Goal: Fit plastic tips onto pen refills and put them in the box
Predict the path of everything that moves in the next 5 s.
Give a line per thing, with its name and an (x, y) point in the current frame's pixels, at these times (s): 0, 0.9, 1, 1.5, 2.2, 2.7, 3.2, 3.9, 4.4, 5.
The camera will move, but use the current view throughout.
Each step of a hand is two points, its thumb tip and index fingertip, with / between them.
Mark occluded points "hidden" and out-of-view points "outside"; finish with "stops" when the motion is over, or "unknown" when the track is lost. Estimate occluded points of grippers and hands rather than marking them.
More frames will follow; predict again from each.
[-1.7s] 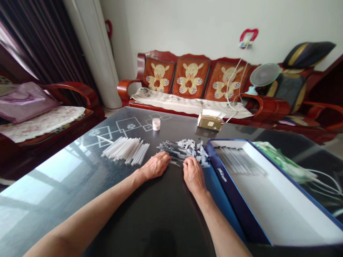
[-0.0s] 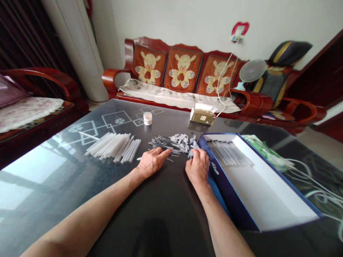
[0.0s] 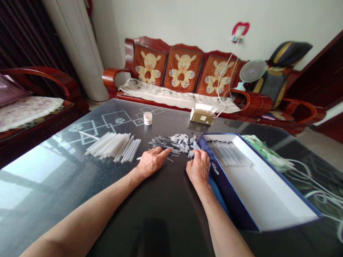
right hand: (193, 160)/(192, 151) (181, 158)/(178, 154) (178, 159)/(177, 155) (179, 158)/(175, 155) (198, 160)/(194, 154) (194, 145)/(189, 138) (191, 131)/(190, 132) (172, 150)/(171, 144) (170, 150)/(171, 148) (169, 151)/(170, 149)

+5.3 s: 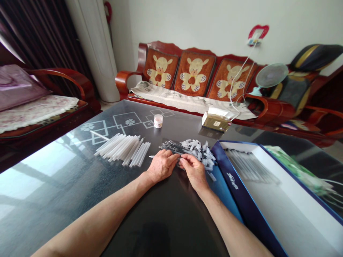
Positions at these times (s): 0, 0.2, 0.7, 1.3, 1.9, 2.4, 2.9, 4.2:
translucent white pen barrel: (165, 157) (165, 157) (167, 157) (166, 157) (177, 147) (175, 144) (173, 137) (182, 150)
left hand: (177, 160)/(179, 156) (177, 159)/(179, 156) (179, 161)/(180, 158) (179, 161)/(180, 158) (176, 151)/(176, 149) (179, 139)/(177, 143) (175, 140)/(177, 136) (188, 155)/(187, 151)
right hand: (181, 158)/(181, 156) (181, 159)/(181, 156) (184, 158)/(181, 163) (183, 159)/(181, 162) (191, 154)/(187, 156) (185, 157)/(182, 159) (192, 157)/(188, 156) (198, 155)/(192, 149)

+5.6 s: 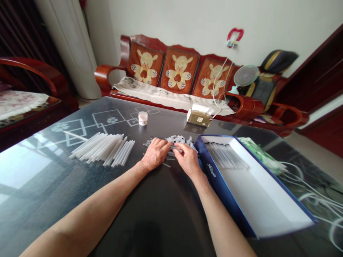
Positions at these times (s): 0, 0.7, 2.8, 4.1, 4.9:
translucent white pen barrel: (167, 146) (219, 151) hidden hidden hidden
translucent white pen barrel: hidden hidden (126, 151) (146, 139) (155, 141)
black pen refill: hidden hidden (157, 163) (168, 145) (169, 147)
left hand: (170, 148)/(173, 144) (165, 146)/(171, 138) (135, 146)/(132, 145) (146, 140)/(155, 136) (153, 144)/(159, 143)
right hand: (175, 149)/(174, 147) (228, 158)/(225, 162) (166, 164)/(165, 166) (185, 154)/(181, 150) (183, 154)/(178, 152)

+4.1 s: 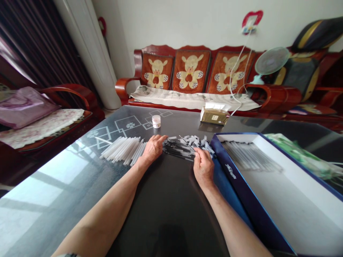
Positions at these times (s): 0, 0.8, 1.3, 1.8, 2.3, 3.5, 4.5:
translucent white pen barrel: (160, 141) (168, 142) (176, 154) (172, 155) (172, 155) (175, 154) (171, 152)
left hand: (160, 142)/(167, 138) (166, 145)/(172, 144) (183, 155)/(187, 150) (182, 154)/(188, 147) (183, 153)/(187, 148) (184, 155)/(188, 153) (181, 151)/(185, 149)
right hand: (198, 154)/(194, 150) (197, 154)/(191, 152) (195, 152)/(196, 150) (202, 156)/(198, 146) (209, 157)/(204, 150) (193, 156)/(189, 152) (203, 155)/(200, 152)

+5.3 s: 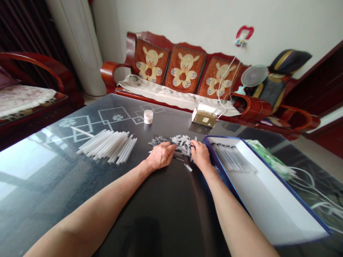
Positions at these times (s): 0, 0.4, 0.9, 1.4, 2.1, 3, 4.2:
translucent white pen barrel: (163, 150) (164, 150) (167, 151) (168, 152) (168, 151) (168, 151) (168, 143)
small grey plastic pen tip: (191, 145) (192, 148) (183, 150) (182, 151) (181, 152) hidden hidden
left hand: (174, 151)/(176, 148) (174, 151)/(177, 148) (176, 154)/(180, 150) (177, 156)/(181, 151) (177, 155)/(178, 154) (178, 155)/(180, 154) (170, 136)/(170, 142)
right hand: (194, 148)/(189, 142) (192, 150)/(190, 147) (184, 152)/(184, 149) (183, 153)/(182, 151) (182, 154)/(181, 151) (185, 155)/(183, 156) (179, 156)/(175, 158)

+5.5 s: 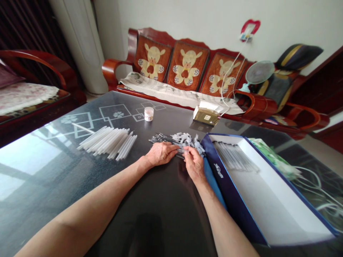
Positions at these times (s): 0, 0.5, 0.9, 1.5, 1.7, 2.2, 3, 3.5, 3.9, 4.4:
translucent white pen barrel: (171, 148) (171, 149) (171, 151) (172, 148) (174, 148) (226, 150) hidden hidden hidden hidden
left hand: (177, 151)/(179, 148) (176, 152)/(176, 154) (177, 153)/(173, 157) (175, 152)/(179, 146) (175, 149)/(181, 137) (166, 141)/(171, 135) (166, 142)/(169, 140) (165, 142)/(168, 140) (149, 142)/(150, 133) (145, 147)/(148, 141)
right hand: (186, 152)/(184, 149) (183, 152)/(181, 148) (182, 151)/(180, 151) (179, 154)/(177, 150) (182, 153)/(179, 151) (237, 158)/(233, 160) (205, 149)/(201, 151) (183, 158)/(181, 154) stops

